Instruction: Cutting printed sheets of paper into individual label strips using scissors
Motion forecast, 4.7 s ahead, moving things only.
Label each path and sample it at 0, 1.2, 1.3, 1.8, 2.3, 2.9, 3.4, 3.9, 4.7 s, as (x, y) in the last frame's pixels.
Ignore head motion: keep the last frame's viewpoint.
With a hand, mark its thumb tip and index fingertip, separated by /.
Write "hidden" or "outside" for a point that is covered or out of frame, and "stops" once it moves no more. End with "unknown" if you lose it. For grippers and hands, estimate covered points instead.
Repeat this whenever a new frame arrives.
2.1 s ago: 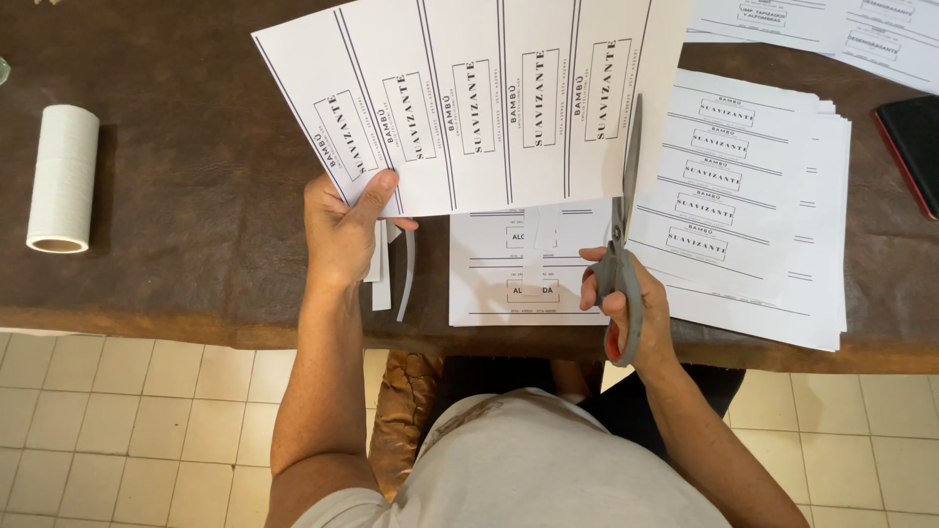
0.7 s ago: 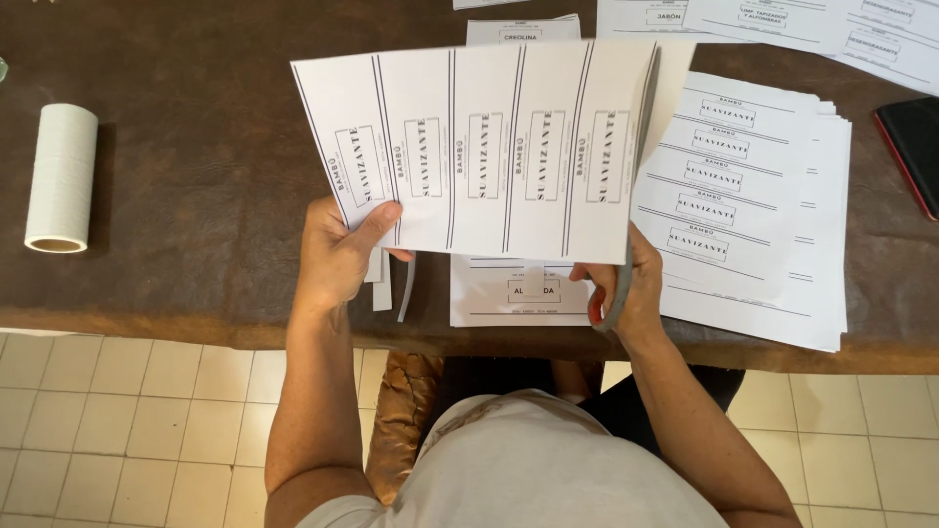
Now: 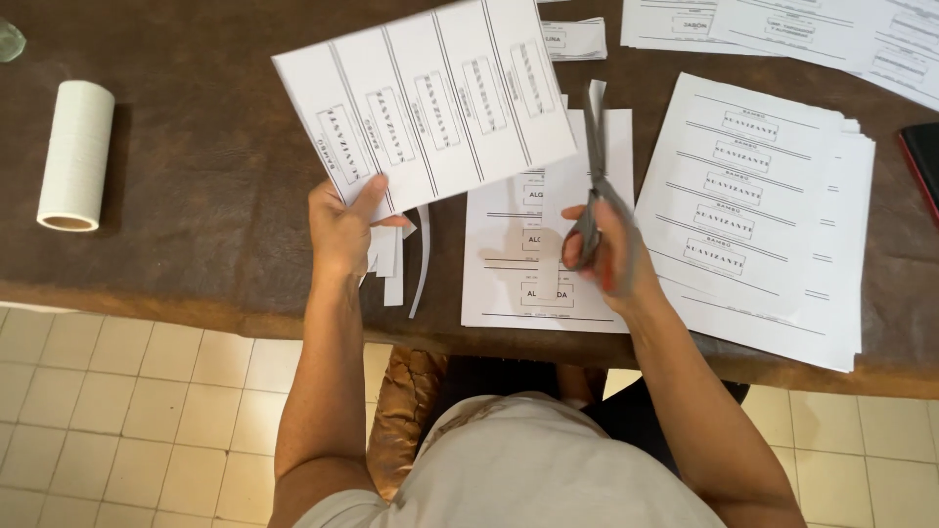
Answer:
grey and red scissors: (597, 191) (595, 241) (595, 241) (593, 241) (623, 230) (611, 267) (553, 219) (530, 251) (555, 246)
printed Suavizante label paper: (428, 110) (485, 107) (485, 107) (482, 109) (513, 146) (494, 156) (442, 183) (350, 122) (468, 127)
left hand: (380, 171)/(385, 174) (416, 171)/(427, 185) (416, 173)/(426, 186) (415, 174)/(424, 186) (441, 205)/(449, 218) (437, 217)/(444, 228) (408, 235)/(410, 242) (344, 188)/(353, 195) (423, 193)/(435, 208)
right hand: (602, 201)/(567, 211) (590, 294)/(563, 253) (585, 292)/(562, 256) (575, 293)/(563, 260) (603, 271)/(575, 255) (583, 270)/(579, 262) (533, 237)/(536, 259) (552, 303)/(502, 261) (561, 306)/(526, 247)

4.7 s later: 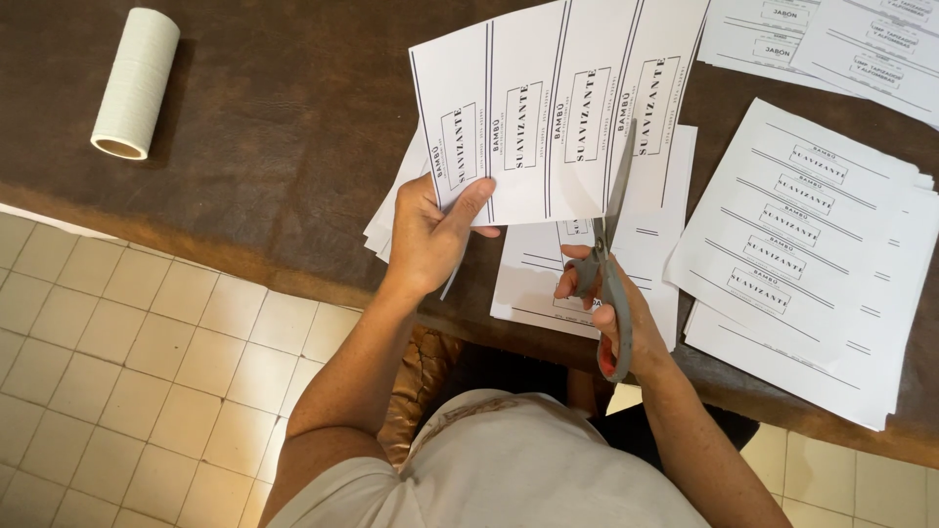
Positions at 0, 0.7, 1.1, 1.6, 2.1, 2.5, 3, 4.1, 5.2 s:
grey and red scissors: (605, 252) (602, 252) (610, 252) (626, 258) (627, 267) (585, 247) (590, 246) (601, 264) (617, 261)
printed Suavizante label paper: (550, 117) (544, 114) (552, 122) (551, 158) (545, 171) (504, 201) (452, 158) (571, 117) (584, 145)
left hand: (492, 176)/(499, 194) (485, 180)/(492, 196) (494, 187)/(499, 200) (516, 210)/(519, 225) (511, 226)/(515, 237) (489, 249)/(491, 253) (451, 208)/(451, 208) (539, 185)/(518, 219) (568, 206)/(555, 235)
right hand: (604, 314)/(572, 249) (586, 312)/(573, 268) (596, 317)/(574, 263) (600, 288)/(594, 275) (600, 286)/(592, 274) (562, 271)/(561, 286) (596, 275)/(557, 262) (600, 331)/(563, 260) (605, 310)/(579, 261)

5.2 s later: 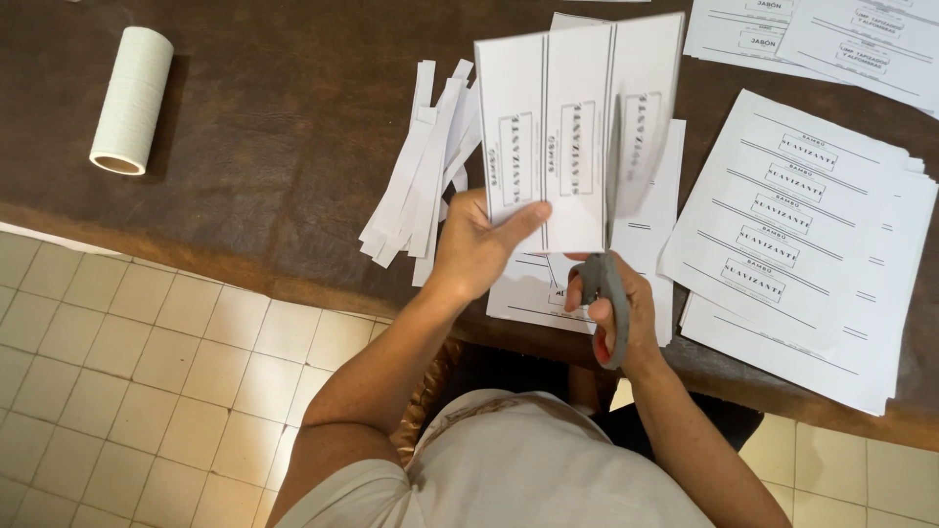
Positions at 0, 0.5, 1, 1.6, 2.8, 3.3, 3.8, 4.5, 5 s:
grey and red scissors: (607, 257) (617, 249) (616, 246) (565, 257) (605, 277) (609, 277) (608, 277) (607, 274) (619, 267)
printed Suavizante label paper: (565, 144) (558, 168) (559, 183) (512, 225) (598, 126) (600, 121) (597, 127) (594, 122) (612, 149)
left hand: (553, 205)/(541, 234) (557, 230)/(549, 249) (563, 238)/(561, 247) (494, 232)/(499, 229) (573, 162)/(570, 195) (573, 158)/(571, 187) (574, 160)/(569, 187) (571, 159)/(569, 186) (590, 181)/(584, 207)
right hand: (596, 306)/(570, 258) (591, 289)/(582, 276) (595, 291)/(580, 277) (555, 273)/(558, 304) (601, 346)/(571, 276) (610, 348)/(576, 274) (607, 350)/(576, 274) (592, 334)/(580, 282) (606, 331)/(581, 270)

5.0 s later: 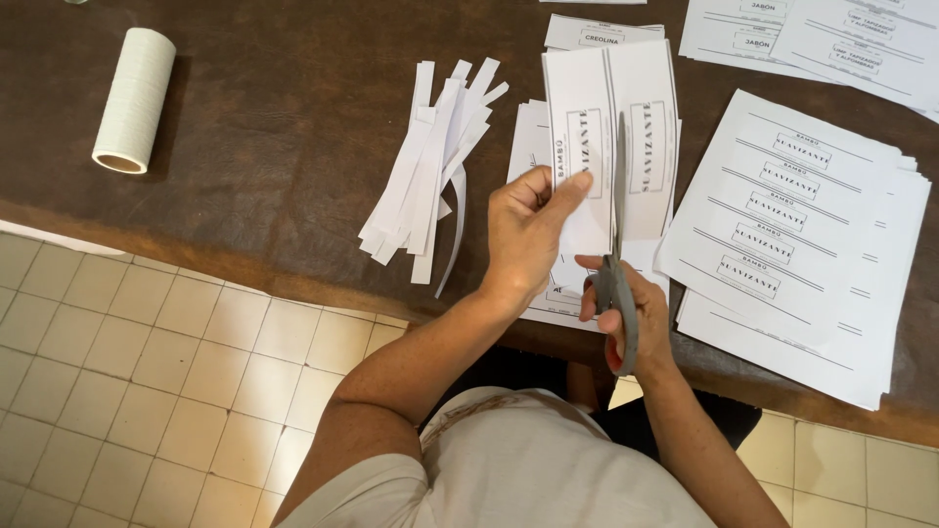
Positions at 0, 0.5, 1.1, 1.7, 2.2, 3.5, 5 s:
grey and red scissors: (616, 264) (621, 260) (618, 264) (615, 286) (617, 287) (799, 252) (799, 252)
printed Suavizante label paper: (609, 147) (602, 164) (599, 166) (569, 231) (577, 247) (535, 192) (548, 244)
left hand: (587, 178)/(581, 204) (592, 197)/(587, 220) (594, 199)/(588, 223) (578, 160)/(607, 152) (583, 185)/(618, 168) (533, 162)/(557, 136) (522, 228)/(545, 202)
right hand: (604, 326)/(579, 267) (599, 308)/(587, 301) (593, 305)/(586, 301) (609, 352)/(612, 336) (619, 350)/(607, 330) (716, 283)/(744, 252) (557, 296)/(598, 228)

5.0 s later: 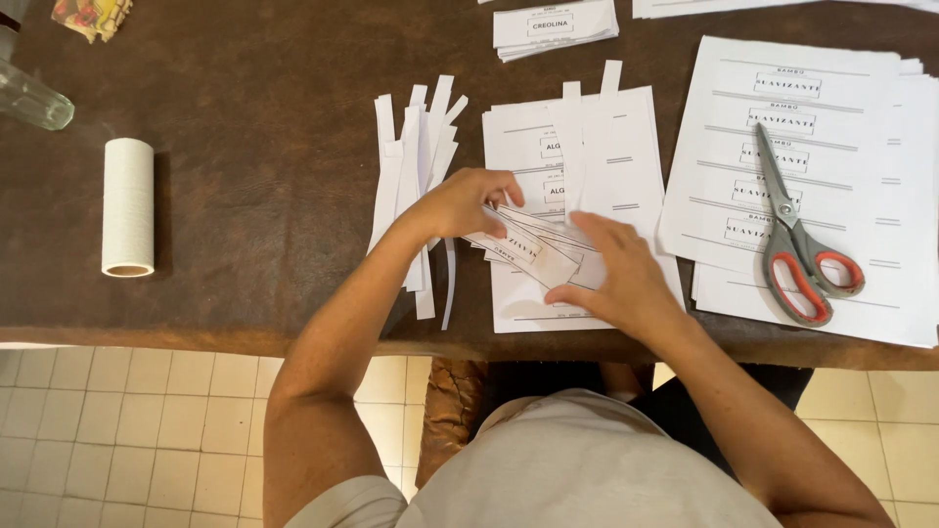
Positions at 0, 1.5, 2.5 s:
printed Suavizante label paper: (528, 249) (566, 235) outside
left hand: (499, 238)/(515, 207) (534, 239)/(540, 224) outside
right hand: (548, 300)/(574, 221) (588, 244)/(572, 215) (627, 150)/(643, 117)

